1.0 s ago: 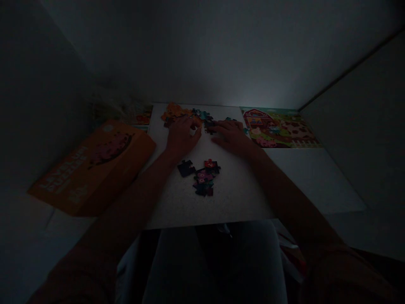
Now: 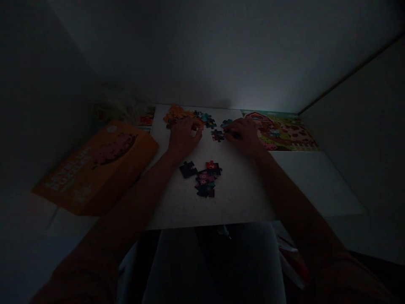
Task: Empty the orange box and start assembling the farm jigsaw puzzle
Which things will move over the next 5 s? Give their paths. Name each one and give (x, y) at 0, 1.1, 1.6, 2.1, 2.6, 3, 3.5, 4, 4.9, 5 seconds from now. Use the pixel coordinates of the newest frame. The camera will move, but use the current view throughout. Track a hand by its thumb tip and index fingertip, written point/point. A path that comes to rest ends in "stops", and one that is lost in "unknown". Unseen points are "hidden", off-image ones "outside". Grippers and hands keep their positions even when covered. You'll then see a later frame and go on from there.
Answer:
dark blue puzzle piece with orange tip: hidden hidden hidden hidden hidden hidden (187, 125) (195, 127) (214, 132) (215, 131)
left hand: (196, 131)/(198, 127) (205, 139)/(209, 138) (196, 133)/(197, 127) (194, 136)/(190, 122) (195, 136)/(191, 121) (195, 136)/(189, 120) (185, 131)/(186, 119) unknown
right hand: (224, 135)/(222, 129) (231, 121)/(235, 120) (232, 130)/(237, 122) (230, 131)/(233, 122) (228, 143)/(231, 131) (218, 142)/(212, 132) (219, 141)/(215, 134) (219, 131)/(219, 125) stops

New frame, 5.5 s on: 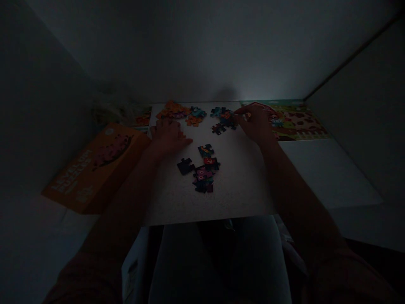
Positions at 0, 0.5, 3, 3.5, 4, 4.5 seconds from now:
teal patterned puzzle piece: hidden hidden (183, 130) (201, 135) (214, 127) (204, 153)
left hand: (187, 141)/(179, 128) (182, 144)/(175, 134) (190, 142)/(185, 128) (205, 147)/(206, 130) (195, 133)/(193, 116) (200, 134)/(198, 119)
right hand: (234, 116)/(232, 114) (225, 124)/(226, 122) (216, 129)/(219, 128) (199, 135)/(209, 132) (211, 117)/(219, 123) (202, 133)/(213, 132)

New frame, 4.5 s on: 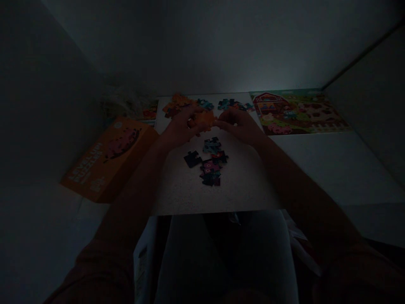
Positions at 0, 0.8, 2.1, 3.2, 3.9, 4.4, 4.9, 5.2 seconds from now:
teal and red puzzle piece: (206, 120) (219, 114) (206, 152) (206, 152) hidden hidden hidden hidden
blue puzzle piece with orange figure: hidden (201, 116) (212, 121) (212, 116) (202, 153) stops
dark blue puzzle piece: hidden hidden hidden (196, 108) (212, 121) (213, 117) (210, 124) (212, 127)
left hand: (207, 126)/(205, 112) (201, 119)/(198, 110) (205, 122)/(202, 115) (191, 106)/(186, 106) (207, 121)/(203, 118) (186, 102)/(186, 110) (185, 106)/(187, 112) (186, 107)/(187, 112)
right hand: (209, 125)/(220, 124) (219, 111)/(227, 113) (212, 119)/(221, 121) (215, 123)/(223, 116) (214, 122)/(218, 124) (217, 117)/(224, 121) (215, 126)/(218, 122) (215, 128)/(221, 122)

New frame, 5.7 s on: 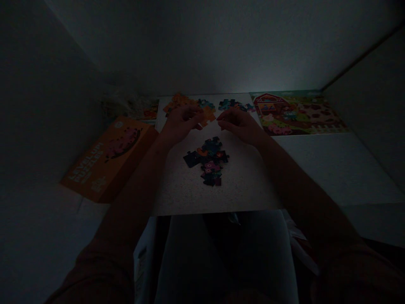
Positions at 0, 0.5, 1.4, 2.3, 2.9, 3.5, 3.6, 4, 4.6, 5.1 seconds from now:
teal and orange puzzle piece: (206, 116) (212, 120) (213, 121) (212, 151) hidden hidden hidden hidden hidden hidden
light teal puzzle piece: hidden hidden hidden (206, 105) (206, 106) (205, 107) (206, 107) (213, 116) (235, 105) (229, 110)
left hand: (204, 115)/(202, 114) (207, 119)/(206, 117) (210, 114)/(201, 122) (189, 118)/(188, 115) (189, 120)/(186, 115) (190, 119)/(187, 115) (191, 119)/(187, 116) (204, 113)/(205, 119) stops
right hand: (214, 125)/(219, 122) (217, 120)/(222, 123) (222, 112)/(225, 123) (218, 126)/(224, 127) (201, 112)/(212, 105) (207, 117)/(211, 104) (206, 117)/(210, 104) (215, 128)/(215, 110) (231, 119)/(239, 100) (229, 116)/(233, 109)

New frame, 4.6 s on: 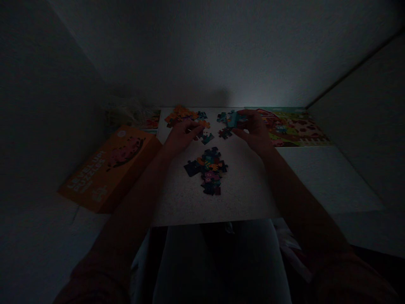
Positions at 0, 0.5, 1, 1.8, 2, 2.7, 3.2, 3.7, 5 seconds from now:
light teal puzzle piece: (233, 119) (228, 124) (223, 129) (223, 136) (223, 133) (226, 122) stops
teal and white puzzle piece: (206, 137) (205, 136) (204, 135) (204, 135) (203, 136) (204, 135) (210, 141) (211, 161) (211, 161)
multicolored puzzle piece: hidden hidden hidden hidden hidden hidden hidden (202, 127) (215, 131)
left hand: (203, 127)/(201, 131) (204, 125)/(202, 130) (203, 123)/(201, 128) (202, 125)/(201, 129) (203, 125)/(201, 128) (202, 125)/(201, 129) (211, 132)/(207, 131) (198, 134)/(197, 121) (206, 134)/(204, 130)
right hand: (229, 132)/(237, 114) (228, 129)/(231, 122) (226, 129)/(233, 126) (223, 131)/(228, 125) (224, 129)/(228, 124) (232, 120)/(234, 119) (214, 137)/(216, 141) (217, 138)/(219, 138) (216, 129)/(218, 135)

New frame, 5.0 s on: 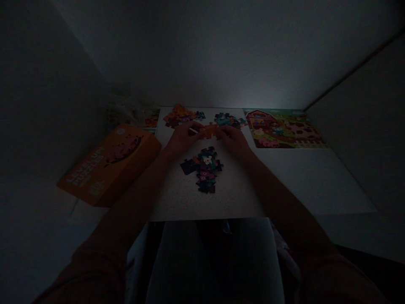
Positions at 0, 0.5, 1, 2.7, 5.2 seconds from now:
multicolored puzzle piece: (212, 131) (216, 129) (222, 133) hidden hidden
navy edge puzzle piece: hidden (189, 122) (205, 126) hidden hidden
left hand: (204, 133)/(202, 130) (196, 125)/(193, 123) (203, 132)/(199, 125) (189, 116)/(187, 116) unknown
right hand: (213, 129)/(215, 135) (218, 129)/(218, 128) (223, 124)/(225, 127) (202, 125)/(213, 123) (193, 126)/(197, 125)

